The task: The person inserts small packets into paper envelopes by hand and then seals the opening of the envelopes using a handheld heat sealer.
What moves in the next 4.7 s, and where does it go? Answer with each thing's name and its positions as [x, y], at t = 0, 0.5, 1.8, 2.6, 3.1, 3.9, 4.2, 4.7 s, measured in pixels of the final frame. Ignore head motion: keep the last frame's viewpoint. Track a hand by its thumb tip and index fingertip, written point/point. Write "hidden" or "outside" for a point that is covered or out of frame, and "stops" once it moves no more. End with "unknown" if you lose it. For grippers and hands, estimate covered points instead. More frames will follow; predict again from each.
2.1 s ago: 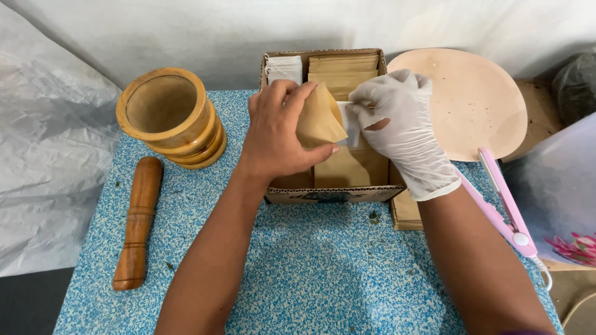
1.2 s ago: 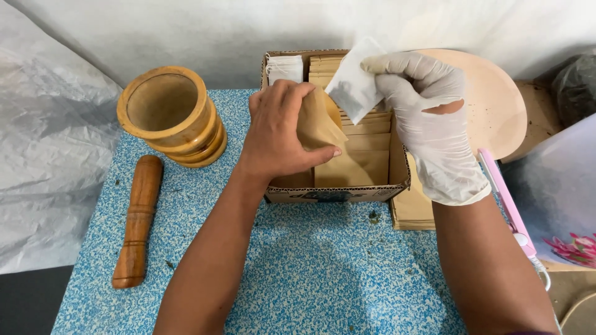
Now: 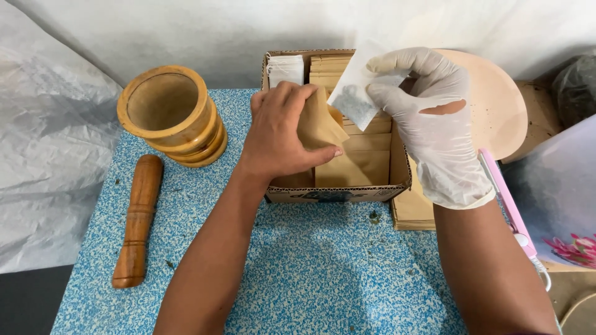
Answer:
white tea bag packet: [361, 86] [357, 88] [349, 91] [344, 96] [339, 100] [335, 103] [332, 102] hidden
right hand: [374, 88]/[375, 68] [362, 93]/[367, 73] [356, 96]/[356, 80] [350, 107]/[359, 61] [347, 106]/[353, 68] [337, 108]/[350, 71] [339, 117]/[341, 69] [332, 123]/[333, 70]

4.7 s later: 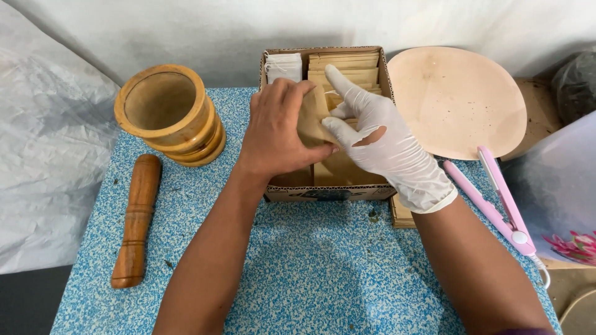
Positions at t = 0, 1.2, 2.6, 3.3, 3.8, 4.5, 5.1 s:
brown paper envelope: [315, 117] [318, 121] [314, 116] [319, 110] [325, 107] [321, 107] [314, 117]
left hand: [336, 152]/[312, 89] [334, 154]/[316, 91] [336, 149]/[309, 89] [334, 148]/[310, 75] [331, 146]/[314, 75] [330, 142]/[307, 78] [333, 149]/[309, 83]
right hand: [331, 121]/[332, 68] [345, 100]/[348, 61] [340, 127]/[334, 55] [340, 101]/[351, 53] [334, 109]/[348, 56] [334, 112]/[350, 43] [330, 124]/[332, 63]

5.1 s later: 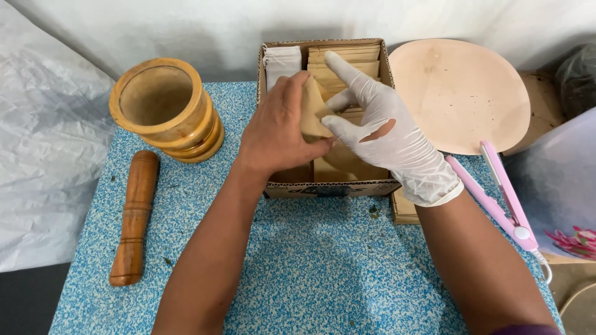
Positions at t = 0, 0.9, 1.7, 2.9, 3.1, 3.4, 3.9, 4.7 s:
pink handheld heat sealer: [500, 197] [500, 197] [500, 197] [527, 189] [497, 169] [421, 125] [360, 89] [346, 102]
left hand: [334, 144]/[309, 77] [342, 155]/[312, 71] [416, 143]/[432, 85] [469, 173]/[512, 153] [442, 165]/[479, 136] [376, 141]/[389, 93] [316, 159]/[292, 85] [336, 139]/[307, 81]
right hand: [331, 119]/[333, 55] [329, 116]/[328, 79] [436, 132]/[442, 95] [500, 204]/[525, 171] [474, 189]/[493, 140] [402, 149]/[409, 117] [344, 111]/[357, 71] [347, 118]/[357, 85]

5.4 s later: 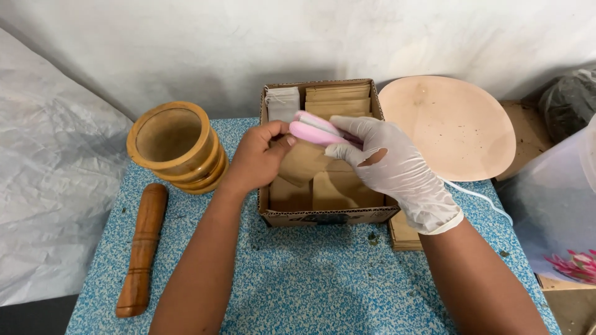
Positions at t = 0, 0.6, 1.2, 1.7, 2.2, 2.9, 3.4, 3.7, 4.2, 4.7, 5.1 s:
left hand: [295, 140]/[303, 135] [297, 146]/[300, 144] [282, 137]/[287, 141] [291, 142]/[288, 123] [292, 139]/[286, 124] [291, 136]/[285, 120] [293, 137]/[284, 120] [293, 136]/[286, 120] [302, 131]/[303, 130] stops
right hand: [329, 142]/[328, 118] [325, 145]/[325, 123] [324, 143]/[326, 121] [325, 142]/[323, 125] [329, 137]/[324, 124] [327, 135]/[327, 126] [322, 135]/[323, 124] [325, 134]/[326, 124] [325, 140]/[324, 124] [330, 131]/[339, 94] [327, 138]/[338, 92]

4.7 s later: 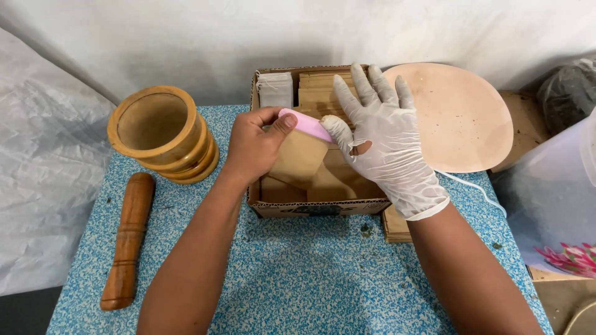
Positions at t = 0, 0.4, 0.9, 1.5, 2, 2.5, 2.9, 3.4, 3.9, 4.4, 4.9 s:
left hand: [296, 116]/[297, 118] [295, 118]/[298, 120] [296, 118]/[298, 120] [296, 118]/[296, 128] [298, 116]/[300, 114] [302, 143]/[292, 99] [299, 136]/[286, 99] [300, 134]/[284, 99] [300, 135]/[284, 101] [301, 138]/[285, 101] [295, 115]/[294, 126]
right hand: [326, 119]/[336, 79] [323, 126]/[335, 77] [323, 129]/[335, 84] [323, 129]/[335, 83] [322, 134]/[342, 138] [318, 137]/[342, 137] [322, 132]/[343, 135] [320, 131]/[340, 134] [320, 131]/[340, 135] [318, 134]/[340, 141] [318, 135]/[338, 139]

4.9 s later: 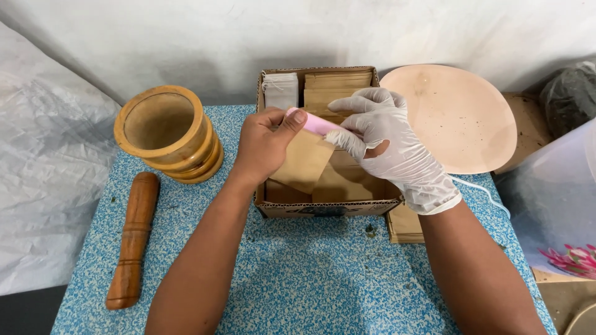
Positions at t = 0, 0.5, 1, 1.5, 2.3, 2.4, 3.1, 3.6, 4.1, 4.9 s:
left hand: [301, 116]/[299, 127] [305, 114]/[305, 116] stops

